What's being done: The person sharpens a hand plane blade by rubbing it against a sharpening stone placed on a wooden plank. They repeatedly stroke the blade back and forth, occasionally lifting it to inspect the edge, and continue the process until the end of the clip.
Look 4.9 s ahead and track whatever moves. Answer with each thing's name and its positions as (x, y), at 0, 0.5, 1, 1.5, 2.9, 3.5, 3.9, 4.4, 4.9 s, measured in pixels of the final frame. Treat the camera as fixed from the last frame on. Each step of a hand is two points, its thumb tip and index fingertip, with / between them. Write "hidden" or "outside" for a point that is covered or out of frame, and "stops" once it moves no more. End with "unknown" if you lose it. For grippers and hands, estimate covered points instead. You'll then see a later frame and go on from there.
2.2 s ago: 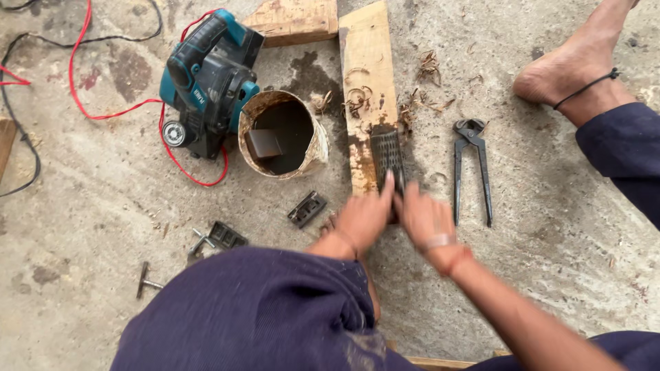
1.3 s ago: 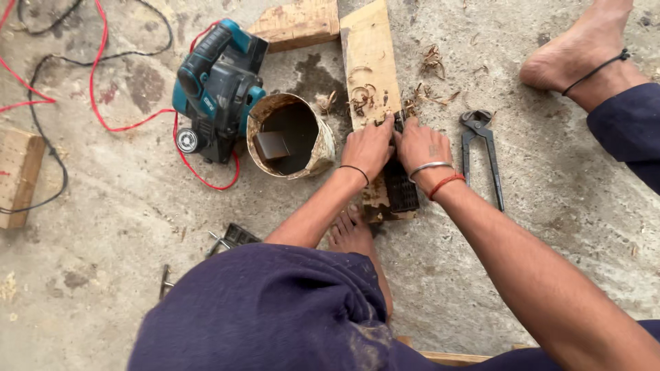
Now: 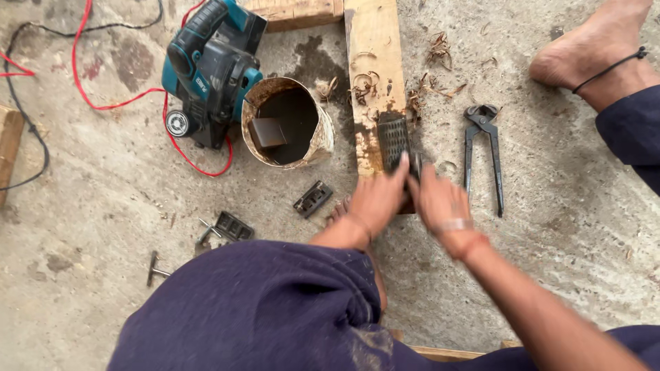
planer blade in metal holder: (415, 171) (413, 147) (407, 127) (399, 119) (411, 195) (412, 178) (409, 164) (408, 139) (408, 128)
left hand: (405, 192)/(405, 153) (400, 171)/(403, 132) (395, 153)/(399, 112) (383, 140)/(391, 103) (394, 207)/(400, 174) (390, 191)/(399, 161) (392, 182)/(397, 151) (388, 159)/(396, 126) (392, 146)/(399, 113)
right hand: (412, 177)/(428, 187) (410, 155)/(423, 163) (402, 132)/(419, 136) (393, 124)/(413, 127) (408, 199)/(426, 201) (409, 184)/(424, 195) (408, 170)/(423, 172) (406, 150)/(420, 157) (404, 134)/(421, 136)

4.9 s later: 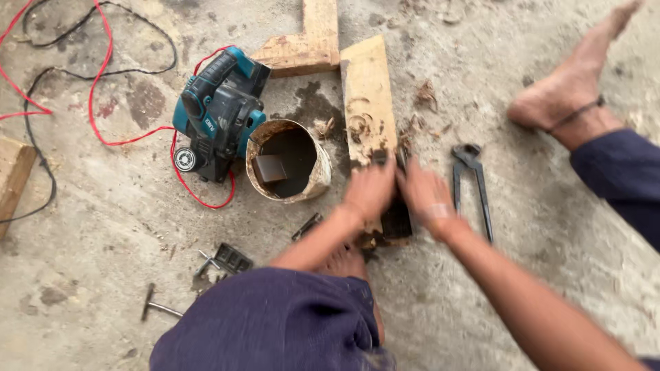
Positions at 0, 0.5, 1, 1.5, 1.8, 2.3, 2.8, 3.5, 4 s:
planer blade in metal holder: (400, 163) (402, 154) (396, 151) (398, 161) (405, 208) (400, 191) (398, 166) (405, 213) (404, 201)
left hand: (386, 179)/(391, 149) (388, 169)/(391, 142) (385, 172)/(386, 139) (381, 180)/(387, 158) (394, 231)/(393, 197) (389, 213)/(390, 179) (384, 184)/(386, 156) (396, 237)/(393, 200) (386, 222)/(389, 190)
right hand: (396, 168)/(412, 170) (400, 164)/(413, 174) (392, 156)/(409, 165) (397, 171)/(410, 176) (400, 217)/(417, 218) (397, 199)/(412, 201) (393, 173)/(407, 180) (400, 220)/(417, 219) (400, 209)/(416, 210)

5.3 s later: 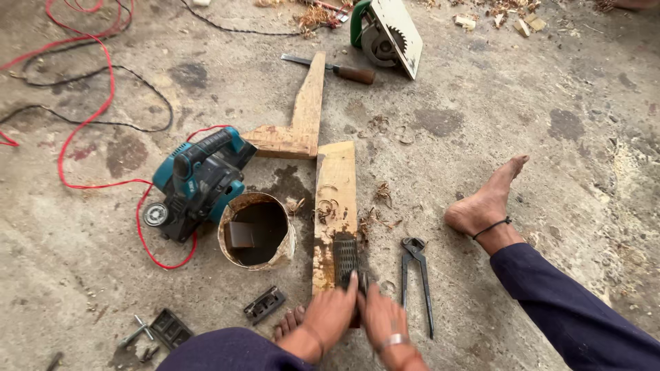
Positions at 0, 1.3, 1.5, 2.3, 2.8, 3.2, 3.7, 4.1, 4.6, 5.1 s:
planer blade in metal holder: (363, 284) (358, 242) (360, 275) (359, 276) (360, 286) (357, 279) (354, 248) (351, 243) (354, 260) (355, 280)
left hand: (344, 301)/(352, 272) (344, 257)/(349, 231) (344, 293)/(349, 264) (341, 292)/(348, 267) (348, 303)/(350, 272) (343, 298)/(346, 266) (341, 269)/(344, 241) (335, 256)/(342, 230) (337, 275)/(342, 249) (338, 298)/(343, 267)
right hand: (358, 293)/(374, 298) (353, 249)/(366, 255) (359, 284)/(371, 288) (360, 281)/(369, 283) (357, 292)/(371, 293) (356, 285)/(365, 291) (349, 259)/(363, 262) (348, 247)/(361, 254) (350, 269)/(361, 273) (350, 287)/(363, 294)

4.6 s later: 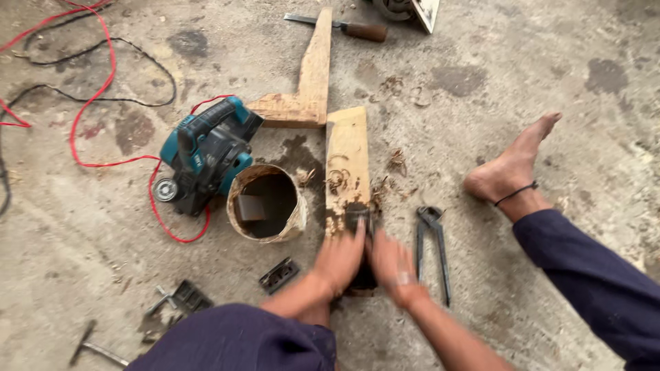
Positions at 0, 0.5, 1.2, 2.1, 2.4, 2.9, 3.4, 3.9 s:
planer blade in metal holder: (370, 229) (371, 249) (367, 213) (373, 273) (367, 215) (367, 210) (367, 212) (372, 272)
left hand: (354, 245)/(358, 219) (355, 267)/(359, 237) (352, 229)/(358, 201) (355, 291)/(365, 260) (352, 230)/(358, 204) (350, 224)/(358, 202) (350, 224)/(359, 200) (369, 302)/(363, 257)
right hand: (366, 239)/(378, 242) (367, 256)/(380, 263) (362, 217)/(377, 226) (369, 279)/(384, 287) (364, 218)/(377, 226) (365, 214)/(378, 224) (364, 217)/(376, 226) (362, 276)/(376, 286)

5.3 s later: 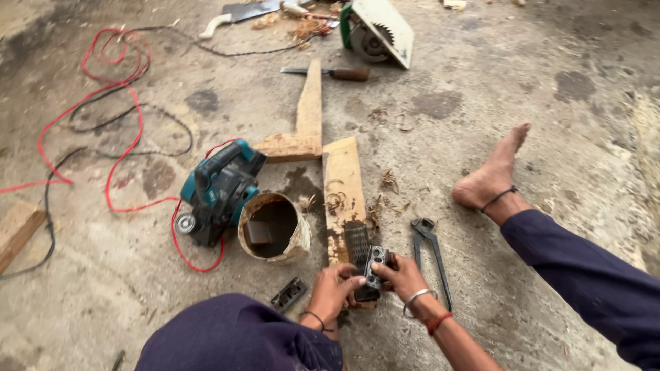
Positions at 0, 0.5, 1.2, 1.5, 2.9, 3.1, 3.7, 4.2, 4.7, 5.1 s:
planer blade in metal holder: (375, 267) (375, 266) (381, 285) (374, 243) (388, 291) (380, 256) (377, 243) (381, 260) (386, 280) (384, 271)
left hand: (362, 281)/(355, 272) (373, 290)/(364, 249) (372, 309)/(366, 270) (366, 261)/(363, 230) (372, 309)/(373, 279) (370, 276)/(366, 251) (369, 260)/(364, 231) (371, 278)/(370, 251) (376, 300)/(373, 269) (374, 291)/(371, 258)
right hand: (375, 266)/(376, 271) (374, 272)/(384, 278) (375, 294)/(394, 290) (366, 250)/(384, 251) (387, 304)/(403, 294) (382, 271)/(394, 271) (374, 252)/(390, 253) (383, 274)/(393, 274) (384, 292)/(400, 294) (385, 282)/(392, 288)

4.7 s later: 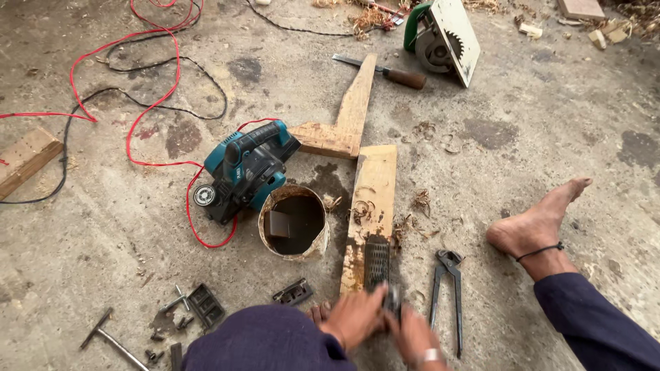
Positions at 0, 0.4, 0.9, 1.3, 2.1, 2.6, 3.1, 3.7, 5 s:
planer blade in metal holder: (392, 299) (392, 290) (390, 262) (389, 255) (390, 279) (391, 257) (391, 254) (391, 256) (391, 275)
left hand: (378, 318)/(382, 285) (379, 309)/(383, 274) (380, 277)/(382, 258) (379, 271)/(379, 248) (378, 299)/(381, 272) (378, 273)/(378, 252) (382, 272)/(378, 252) (380, 274)/(379, 247) (379, 294)/(380, 265)
right hand: (387, 310)/(401, 316) (390, 301)/(396, 308) (386, 274)/(395, 285) (385, 265)/(398, 268) (386, 291)/(399, 298) (386, 267)/(400, 275) (387, 266)/(399, 274) (389, 267)/(401, 276) (404, 257)/(417, 266)

